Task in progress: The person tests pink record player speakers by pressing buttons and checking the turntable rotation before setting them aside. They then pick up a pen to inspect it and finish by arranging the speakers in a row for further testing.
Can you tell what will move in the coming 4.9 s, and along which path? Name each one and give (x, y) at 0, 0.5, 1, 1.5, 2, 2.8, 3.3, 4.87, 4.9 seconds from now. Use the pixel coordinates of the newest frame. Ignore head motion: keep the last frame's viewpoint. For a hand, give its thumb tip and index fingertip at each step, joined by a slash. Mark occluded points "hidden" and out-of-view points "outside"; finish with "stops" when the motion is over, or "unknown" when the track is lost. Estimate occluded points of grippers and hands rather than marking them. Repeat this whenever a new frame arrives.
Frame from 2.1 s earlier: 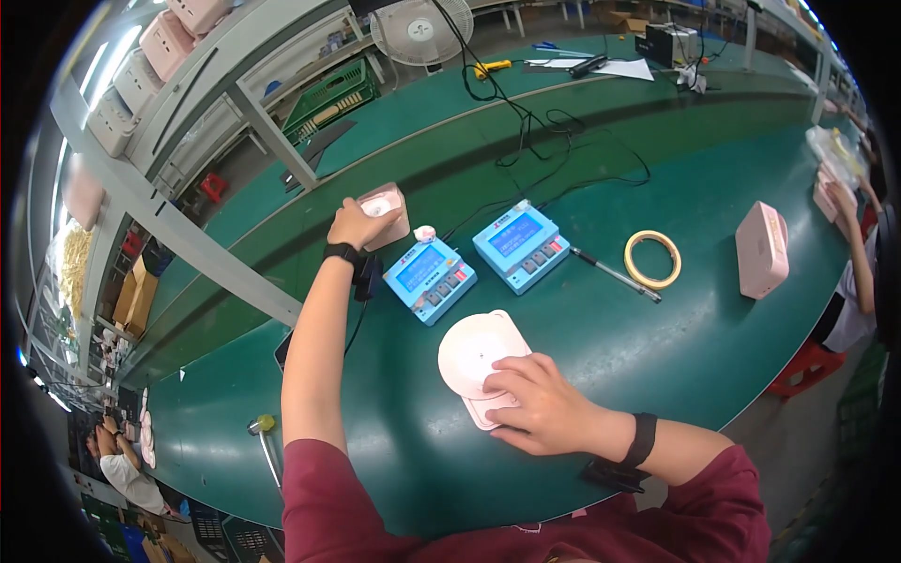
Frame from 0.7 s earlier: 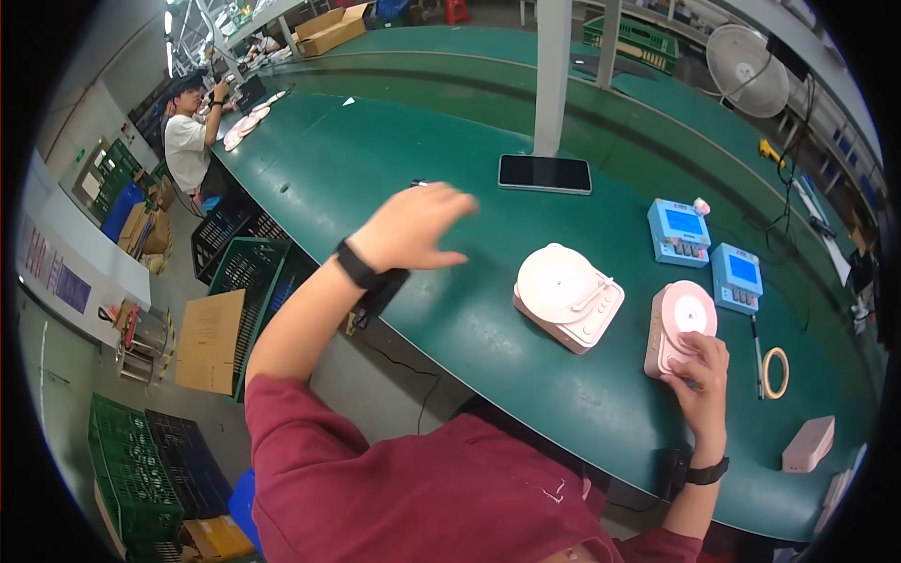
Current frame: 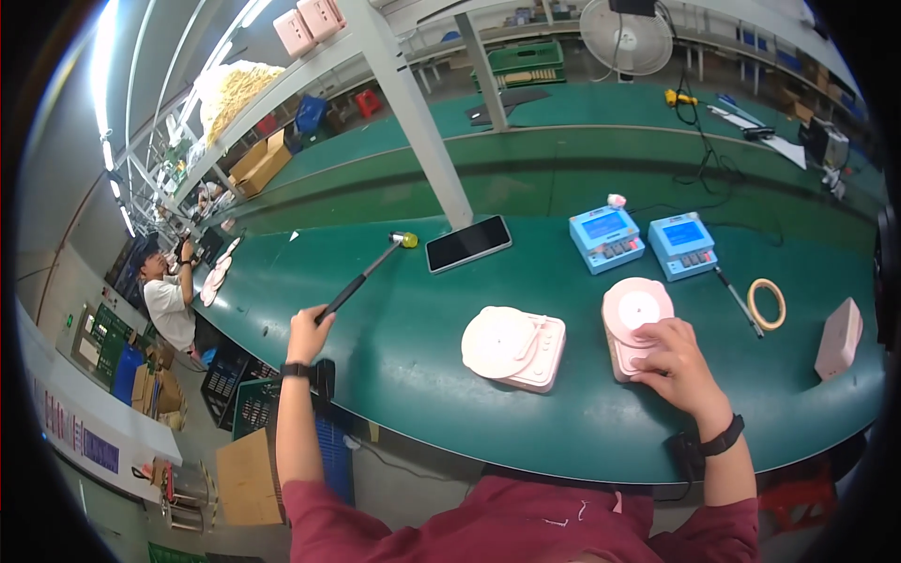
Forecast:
pink record player speaker: (638, 327) (643, 323) (645, 317) (658, 317) (792, 280) (837, 333) (815, 320) stops
pink record player speaker: (514, 348) (525, 344) (526, 353) (523, 355) (582, 347) (588, 334) (585, 333) (585, 312) (585, 311)
small yellow-tipped mallet: (366, 274) (390, 257) stops
left hand: (336, 317)/(329, 311) (522, 333)/(533, 313) (547, 365)/(557, 323) (529, 370)/(528, 316) (571, 378)/(573, 324) (570, 376)/(583, 297) (556, 321)/(577, 286) (534, 292)/(565, 284) (537, 294)/(566, 285)
right hand: (640, 382)/(643, 367) (638, 377)/(642, 365) (647, 378)/(649, 367) (644, 372)/(663, 323) (816, 301)/(803, 285) (861, 340)/(864, 342) (659, 335)/(658, 294) (625, 359)/(619, 319) (625, 359)/(619, 319)

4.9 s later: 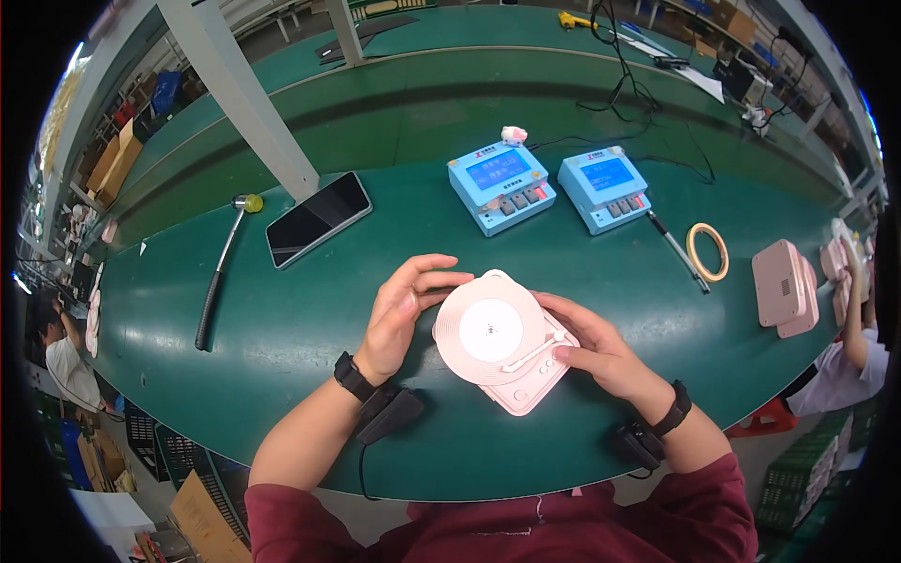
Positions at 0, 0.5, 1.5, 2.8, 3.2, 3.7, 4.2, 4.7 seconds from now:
pink record player speaker: (503, 341) (505, 348) (510, 343) (103, 333) (103, 276) stops
left hand: (415, 297)/(454, 262) (461, 330)/(485, 262) (477, 403)/(500, 282) (170, 340)/(153, 343) (199, 318)/(193, 320) (412, 208)/(495, 219) (470, 225)/(530, 247) (466, 217)/(530, 239)
right hand: (553, 353)/(534, 297) (553, 351)/(529, 300) (554, 348)/(532, 300) (553, 333)/(539, 314) (550, 348)/(535, 328) (546, 353)/(528, 333) (540, 379)/(523, 352) (540, 399)/(511, 372)

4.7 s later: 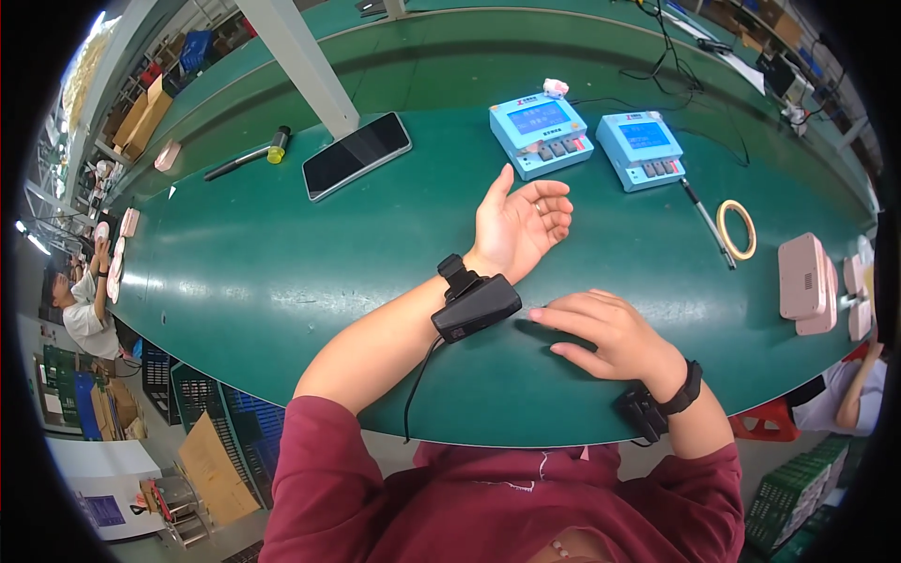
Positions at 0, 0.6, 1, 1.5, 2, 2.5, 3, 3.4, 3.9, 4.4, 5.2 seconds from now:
clear pen with black grip: (710, 222) (710, 222) (710, 222) (710, 222) (710, 222) (694, 219) (724, 178) (707, 214) (672, 250) (675, 243) (668, 247)
left hand: (501, 161)/(563, 188) (571, 191)/(585, 206) (575, 194)/(588, 207) (556, 206)/(573, 209) (554, 211)/(568, 216) (558, 213)/(570, 218) unknown
right hand: (560, 347)/(535, 314) (569, 345)/(544, 312) (564, 332)/(540, 309) (553, 340)/(527, 322) (644, 252)/(645, 229) (688, 240)/(702, 226) (722, 219)/(723, 206) (693, 249)/(686, 214) (659, 235)/(662, 244) (656, 232)/(652, 245) (648, 242)/(646, 240)

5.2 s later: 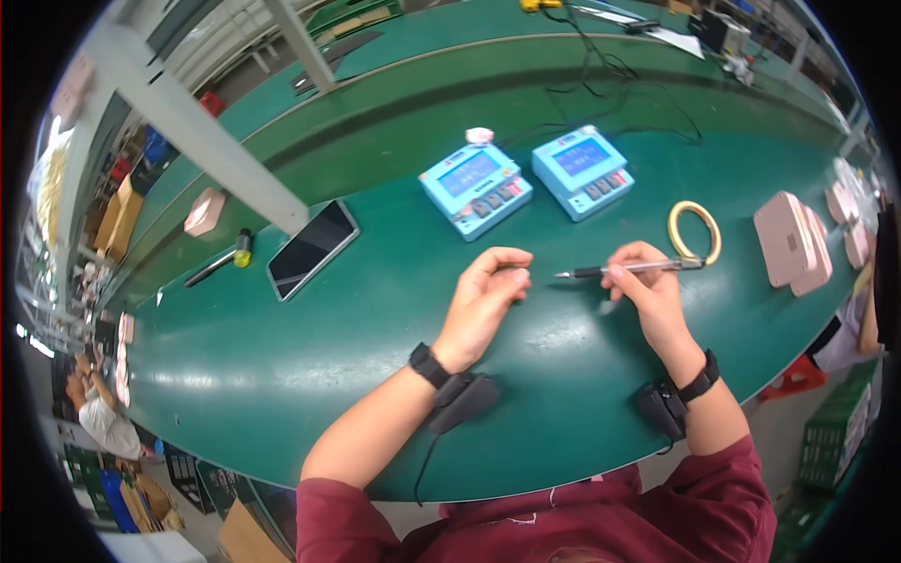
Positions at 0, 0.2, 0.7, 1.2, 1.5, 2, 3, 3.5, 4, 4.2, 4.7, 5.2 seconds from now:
clear pen with black grip: (629, 269) (629, 282) (619, 278) (616, 289) (614, 290) (618, 287) (610, 287) (616, 290) stops
left hand: (525, 273)/(531, 260) (553, 295)/(553, 272) (548, 298)/(549, 285) (543, 292)/(543, 302) (545, 295)/(543, 305) (546, 295)/(541, 301) (547, 304)/(537, 307) (541, 294)/(538, 304) (539, 293)/(535, 303) (544, 293)/(540, 303) (539, 286)/(533, 310) (526, 272)/(524, 312)
right hand: (610, 266)/(610, 263) (606, 285)/(609, 276) (601, 284)/(598, 276) (607, 276)/(592, 290) (606, 279)/(592, 295) (610, 274)/(594, 288) (607, 275)/(592, 285) (608, 279)/(591, 290) (611, 276)/(595, 286) stops

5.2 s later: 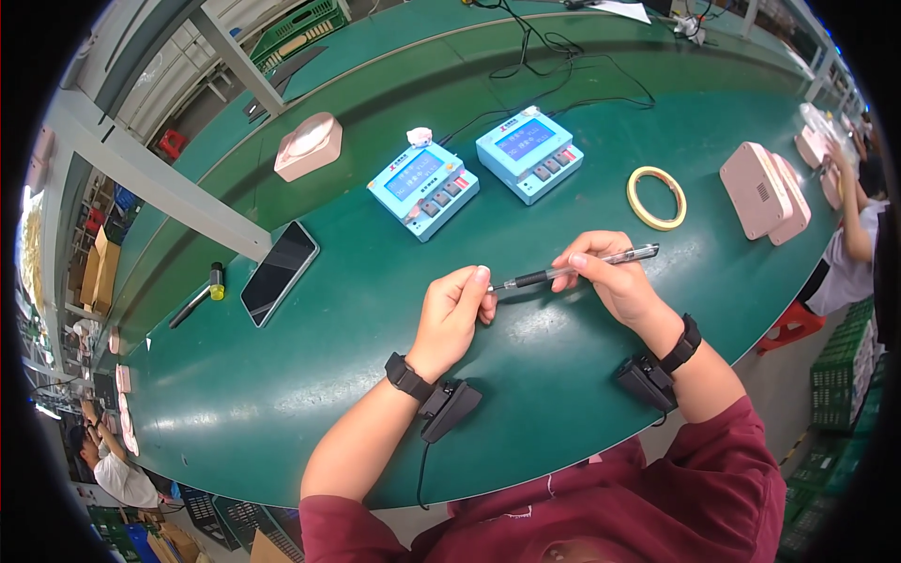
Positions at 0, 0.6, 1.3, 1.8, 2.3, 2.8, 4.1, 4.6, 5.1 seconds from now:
left hand: (481, 266)/(487, 306) (476, 265)/(486, 285) unknown
right hand: (570, 259)/(556, 268) (589, 242)/(578, 254) unknown

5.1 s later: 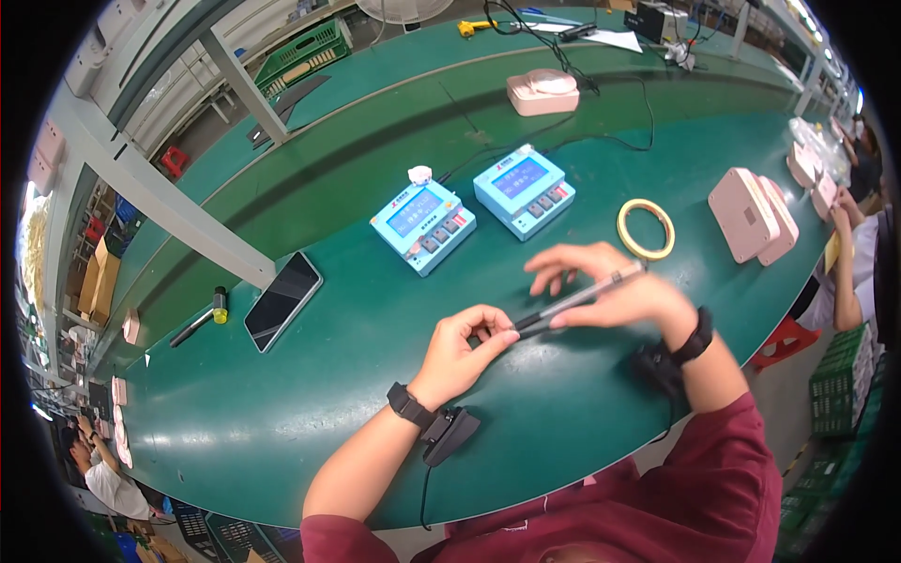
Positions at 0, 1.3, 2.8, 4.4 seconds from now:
clear pen with black grip: (580, 298) (587, 310) (500, 218) (496, 228)
pink record player speaker: (543, 93) (583, 86) (519, 448) (488, 314)
left hand: (513, 337)/(508, 332) (517, 357)/(510, 350) (467, 281)/(479, 292) (458, 311)/(464, 312)
right hand: (556, 304)/(544, 274) (597, 99)/(570, 71) (598, 391)/(545, 412) (555, 409)/(523, 404)

